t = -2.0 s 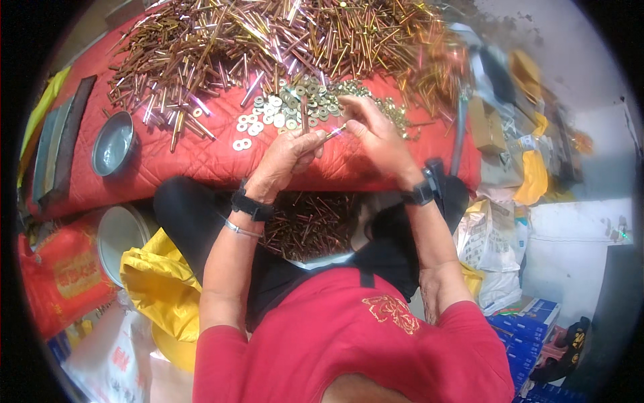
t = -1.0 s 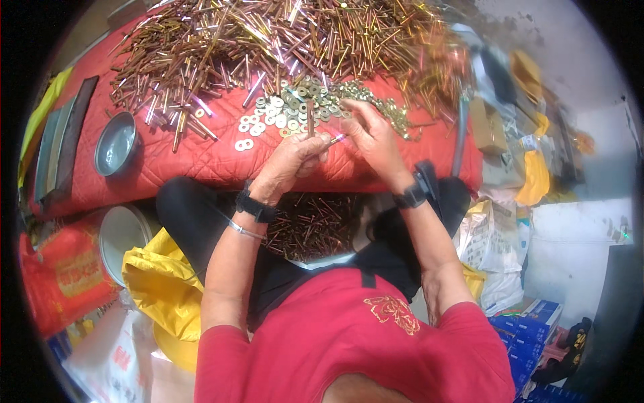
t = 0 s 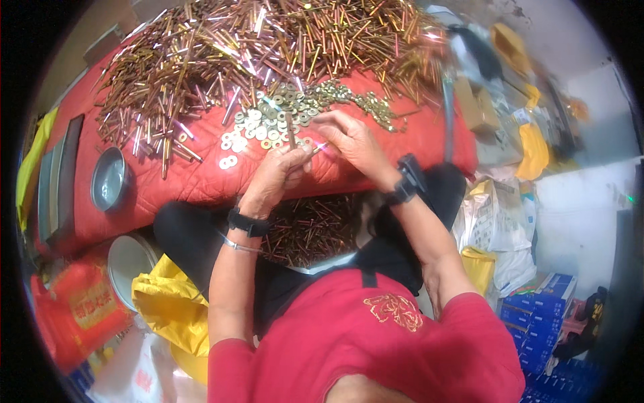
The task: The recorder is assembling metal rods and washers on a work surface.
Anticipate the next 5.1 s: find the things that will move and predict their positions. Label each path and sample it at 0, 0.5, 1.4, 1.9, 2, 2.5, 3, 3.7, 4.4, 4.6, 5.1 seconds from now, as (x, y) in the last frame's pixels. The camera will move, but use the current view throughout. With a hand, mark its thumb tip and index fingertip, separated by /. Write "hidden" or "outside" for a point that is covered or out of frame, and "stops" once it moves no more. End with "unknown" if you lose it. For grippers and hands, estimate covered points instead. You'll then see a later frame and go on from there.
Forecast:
metal anchor bolt with sleeve: (316, 150) (322, 196) hidden hidden hidden hidden hidden hidden hidden hidden hidden
copper-colored metal sleeve: (291, 131) (289, 145) (266, 132) (262, 132) (262, 137) (280, 131) (281, 131) (282, 135) (302, 131) (303, 134) (306, 159)
brass-colored threaded bolt: hidden hidden (331, 141) (309, 140) (314, 141) (321, 144) (311, 134) (307, 138) hidden hidden hidden
left hand: (308, 147)/(304, 165) (308, 156)/(314, 153) (262, 129)/(281, 138) (260, 126)/(272, 126) (262, 124)/(271, 124) (268, 127)/(273, 121) (266, 131)/(271, 125) (271, 131)/(273, 130) (303, 140)/(304, 133) (300, 148)/(303, 136) (301, 168)/(306, 156)
right hand: (322, 132)/(316, 124) (378, 109)/(374, 102) (340, 142)/(337, 134) (324, 145)/(318, 140) (328, 144)/(325, 141) (326, 144)/(318, 142) (319, 141)/(311, 131) (311, 139)/(306, 133) (317, 116)/(311, 109) (302, 148)/(301, 124) (300, 165)/(301, 145)

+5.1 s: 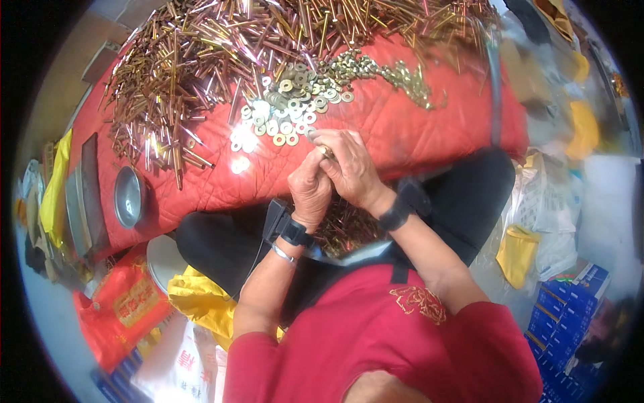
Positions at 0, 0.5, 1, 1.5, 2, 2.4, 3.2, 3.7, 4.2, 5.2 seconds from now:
copper-colored metal sleeve: (327, 152) (291, 133) (321, 141) (337, 153) (344, 186) (339, 194) (335, 188) (341, 200) (339, 195) (335, 192)
left hand: (324, 160)/(327, 147) (281, 129)/(298, 131) (321, 138)/(331, 149) (331, 151)/(339, 162) (338, 189)/(339, 196) (331, 194)/(338, 206) (328, 192)/(336, 205) (335, 198)/(343, 209) stops
right hand: (318, 162)/(317, 138) (356, 84)/(363, 81) (345, 117)/(343, 113) (354, 137)/(349, 134) (360, 174)/(360, 174) (343, 176)/(333, 159) (343, 170)/(335, 150) (347, 176)/(339, 153) (346, 176)/(336, 157) (345, 174)/(336, 161)

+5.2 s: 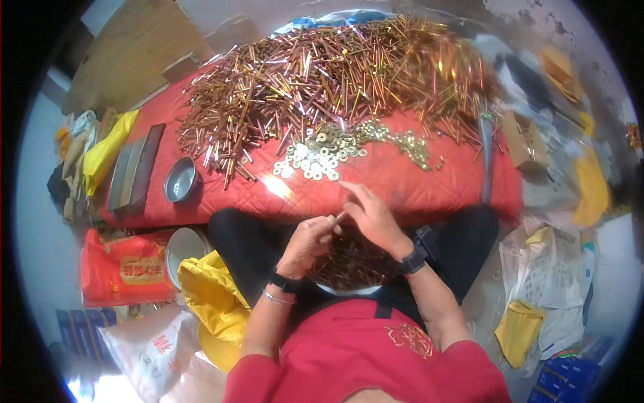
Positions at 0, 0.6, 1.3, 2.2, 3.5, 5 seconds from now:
bunch of copper-colored sleeves: hidden hidden hidden (249, 124) (292, 162) (287, 163)
brass-colored threaded bolt: hidden hidden hidden hidden (377, 164) (366, 156)
left hand: (335, 220)/(340, 232) (340, 224)/(343, 238) (239, 156)/(207, 147) (256, 121)/(251, 119) (289, 143)/(296, 143) (284, 141)/(293, 137)
right hand: (348, 205)/(343, 195) (354, 216)/(339, 210) (377, 187)/(376, 183) (378, 157)/(382, 153) (387, 167)/(387, 160) (372, 154)/(374, 155)

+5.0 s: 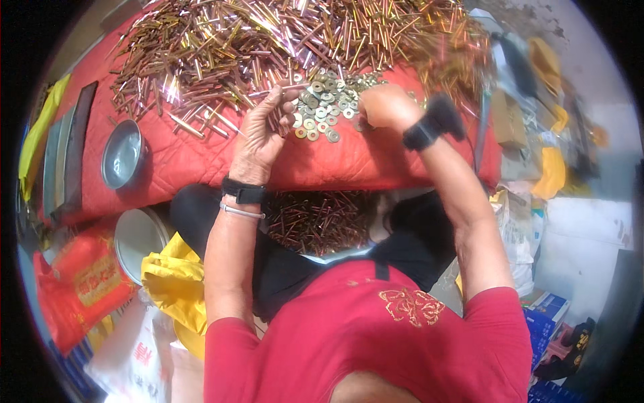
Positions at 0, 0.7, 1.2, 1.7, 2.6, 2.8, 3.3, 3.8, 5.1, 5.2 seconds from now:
bunch of copper-colored sleeves: (276, 119) (280, 123) (282, 125) (293, 132) (312, 134) (326, 151) (300, 120) (302, 140) (313, 119) (315, 119)
brass-colored threaded bolt: (362, 113) (336, 121) (320, 114) (318, 98) hidden hidden hidden hidden hidden hidden
shiny pinkish metal sleeve: (290, 88) (287, 97) (293, 102) (298, 106) (328, 126) (338, 140) (327, 133) (310, 120) (347, 137) (351, 136)
left hand: (274, 90)/(284, 85) (278, 93)/(287, 90) (275, 95)/(282, 88) (289, 102)/(294, 97) (331, 130)/(329, 126) (334, 144)/(340, 137) (325, 119)/(328, 120) (305, 109)/(318, 116) (340, 130)/(342, 146) (343, 132)/(343, 146)
right hand: (371, 112)/(371, 113) (341, 126)/(336, 115) (322, 122)/(317, 112) (312, 99)/(318, 86) (342, 139)/(346, 131) (345, 148)/(348, 141) (375, 129)/(376, 126) (389, 96)/(391, 94) (367, 124)/(369, 127) (368, 122)/(370, 128)

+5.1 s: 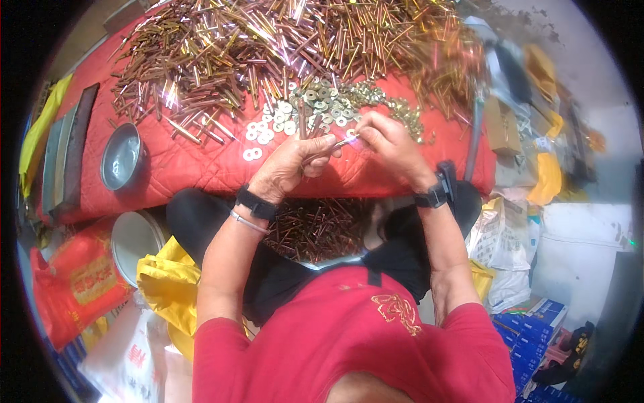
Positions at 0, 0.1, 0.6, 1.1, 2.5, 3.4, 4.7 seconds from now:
bunch of copper-colored sleeves: (307, 126) (309, 126) (317, 130) (340, 155) (316, 131) stops
shiny pinkish metal sleeve: (340, 144) (344, 143) (349, 142) (355, 152) (342, 156) (353, 150) (356, 148)
left hand: (333, 137)/(335, 152) (337, 139)/(337, 153) (344, 142)/(339, 148) (345, 156)/(337, 155) (339, 146)/(339, 164) (345, 148)/(344, 161) (347, 149)/(343, 161)
right hand: (360, 131)/(363, 135) (361, 129)/(364, 135) (362, 131)/(366, 140) (368, 142)/(369, 146) (370, 146)/(371, 141) (371, 140)/(370, 136) (372, 138)/(372, 138)

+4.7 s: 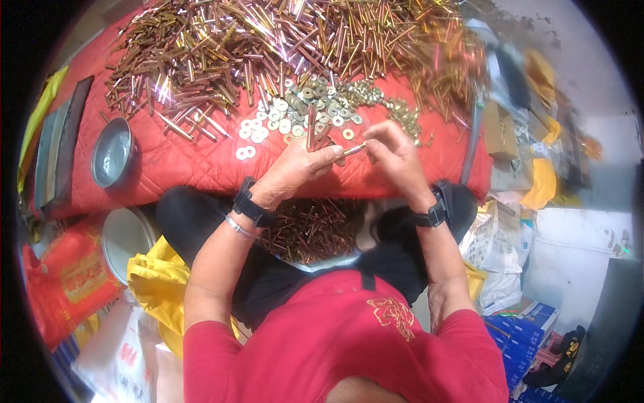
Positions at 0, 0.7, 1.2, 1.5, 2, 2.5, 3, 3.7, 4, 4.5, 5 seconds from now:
bunch of copper-colored sleeves: (315, 133) (310, 142) (315, 141) (318, 143) (318, 137) (317, 135) (317, 134) (311, 133) (313, 140) (299, 130) (285, 125)
shiny pinkish metal sleeve: (351, 151) (349, 159) (354, 157) (355, 158) (351, 155) (352, 154) (352, 153) (342, 155) (347, 159) (316, 148) (313, 133)
left hand: (342, 152)/(337, 164) (339, 155)/(337, 169) (341, 152)/(338, 169) (342, 155)/(342, 170) (343, 150)/(342, 166) (342, 149)/(342, 165) (341, 148)/(342, 164) (334, 150)/(335, 165) (338, 155)/(336, 169) (326, 138)/(331, 136) (306, 121)/(312, 114)
right hand: (368, 140)/(367, 141) (364, 151)/(365, 147) (378, 140)/(370, 140) (368, 144)/(367, 149) (367, 137)/(370, 146) (367, 141)/(370, 143) (371, 135)/(370, 143) (360, 141)/(362, 150) (366, 143)/(362, 153) (416, 101)/(422, 102) (402, 125)/(404, 120)

